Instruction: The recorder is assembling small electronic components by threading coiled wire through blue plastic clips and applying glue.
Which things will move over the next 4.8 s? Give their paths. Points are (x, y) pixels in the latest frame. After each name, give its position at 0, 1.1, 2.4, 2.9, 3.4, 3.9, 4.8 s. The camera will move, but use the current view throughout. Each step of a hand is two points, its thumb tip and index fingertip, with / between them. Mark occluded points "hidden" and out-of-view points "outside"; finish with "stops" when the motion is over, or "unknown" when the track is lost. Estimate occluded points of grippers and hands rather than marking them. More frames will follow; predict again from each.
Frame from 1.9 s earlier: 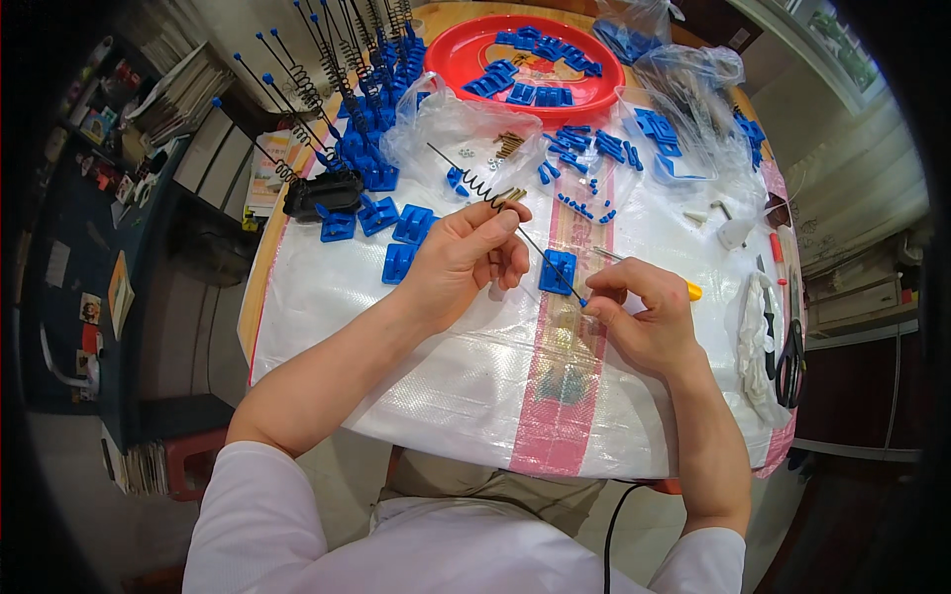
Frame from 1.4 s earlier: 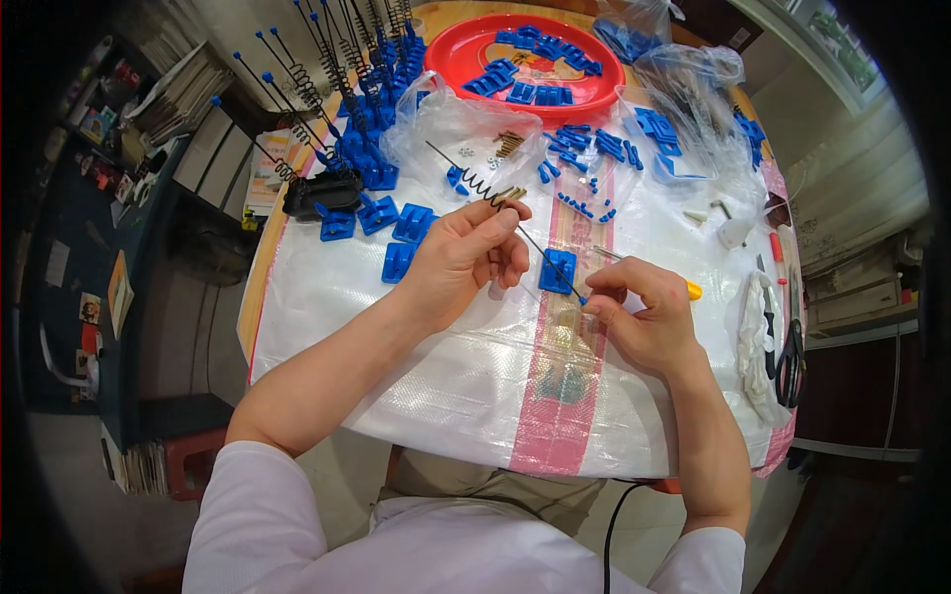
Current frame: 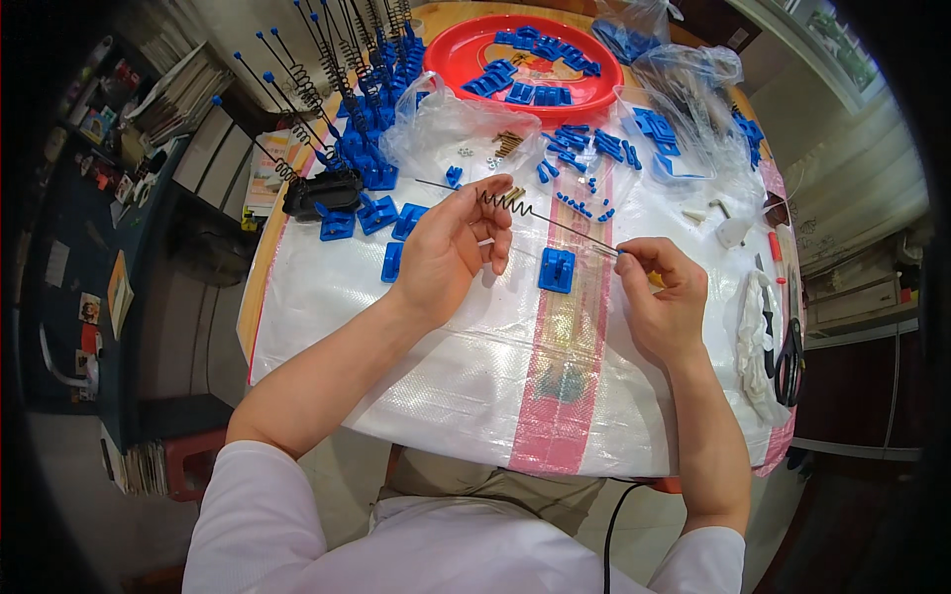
black coiled wire with blue tip: (517, 208) (621, 252) (656, 218) (651, 217) (653, 215) (662, 212) (569, 250)
left hand: (463, 184)/(507, 183) (544, 277)/(578, 264) (522, 234)/(563, 206) (540, 290)/(584, 205) (547, 287)/(584, 202) (548, 289)/(582, 210) (552, 221)/(575, 239)
right hand: (622, 260)/(622, 250) (666, 233)/(637, 229) (656, 226)/(636, 211) (649, 228)/(626, 210) (649, 230)/(630, 210) (654, 227)/(637, 203) (577, 301)/(579, 275)

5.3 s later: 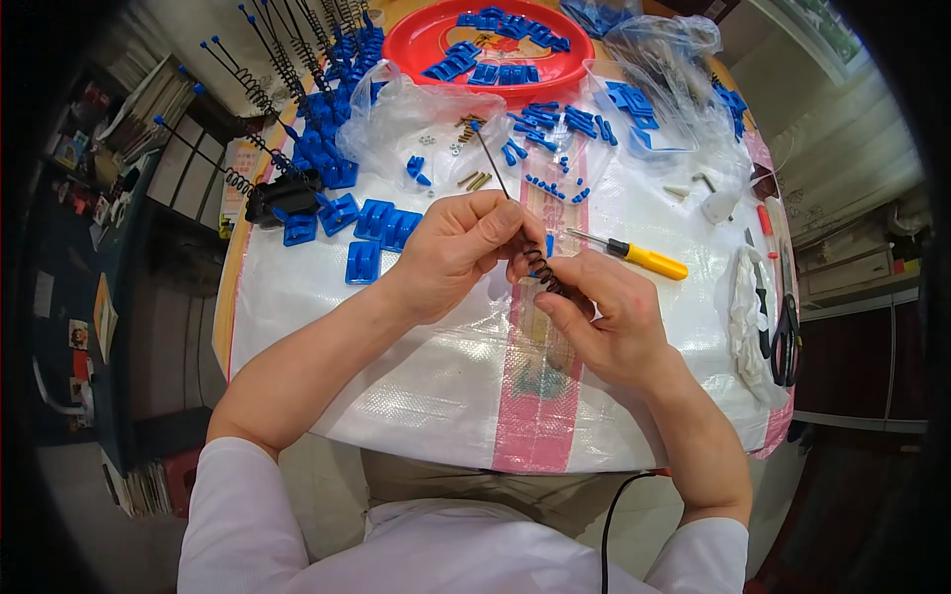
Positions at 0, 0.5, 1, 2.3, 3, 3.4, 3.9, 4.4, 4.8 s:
black coiled wire with blue tip: (528, 247) (531, 245) (523, 241) (531, 261) (624, 203) (624, 195) (633, 195) (658, 182) (657, 181)
left hand: (506, 202)/(537, 235) (513, 209)/(534, 240) (500, 193)/(523, 211) (516, 211)/(542, 239) (535, 242)/(561, 235) (559, 293)/(576, 296) (559, 299)/(560, 310) (425, 159)/(432, 153) (415, 178)/(422, 167)
right hand: (544, 304)/(542, 270) (536, 311)/(541, 282) (542, 294)/(511, 306) (540, 300)/(519, 338) (627, 229)/(581, 240) (607, 233)/(571, 238) (618, 232)/(586, 218) (639, 201)/(612, 191) (636, 202)/(611, 194)

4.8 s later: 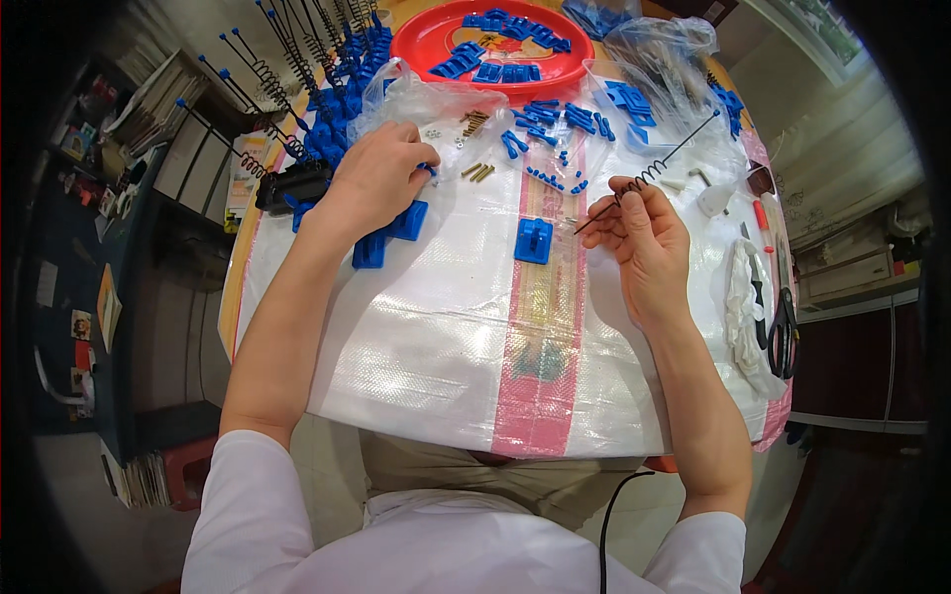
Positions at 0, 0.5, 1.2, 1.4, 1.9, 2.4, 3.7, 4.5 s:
black coiled wire with blue tip: (651, 172) (647, 173) (650, 170) (662, 165) (620, 124) (616, 144) (574, 145) (570, 159)
small blue plastic connector: (429, 169) (425, 173) (516, 173) (534, 176) (537, 207) (541, 213) (538, 221) (540, 220)
left hand: (421, 170)/(427, 160) (418, 176)/(420, 165) (514, 185)/(518, 169) (531, 189)/(535, 172) (534, 220)/(544, 184) (537, 224)/(542, 202) (531, 219)/(541, 196) (538, 236)/(540, 214)
right hand: (631, 192)/(607, 185) (625, 193)/(603, 185) (624, 193)/(603, 183) (629, 186)/(612, 173) (599, 153)/(591, 140) (589, 172)/(578, 153) (554, 192)/(560, 168) (555, 199)/(560, 180)

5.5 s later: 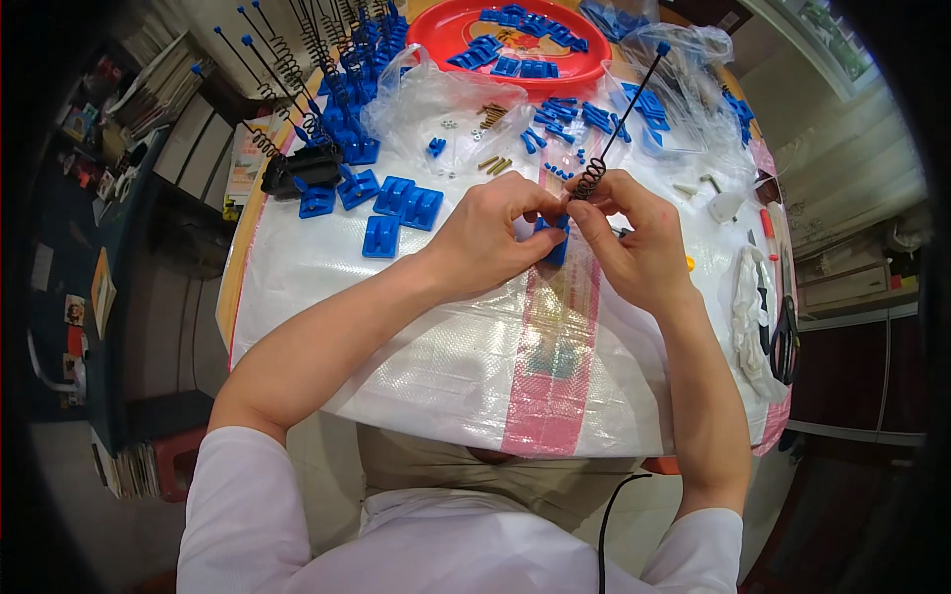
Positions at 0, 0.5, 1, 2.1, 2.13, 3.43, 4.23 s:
right hand: (574, 207)/(577, 190) (577, 211)/(579, 190) (582, 223)/(579, 204) (569, 230)/(575, 209) (569, 230)/(576, 209) (585, 223)/(584, 199) (569, 231)/(574, 209)

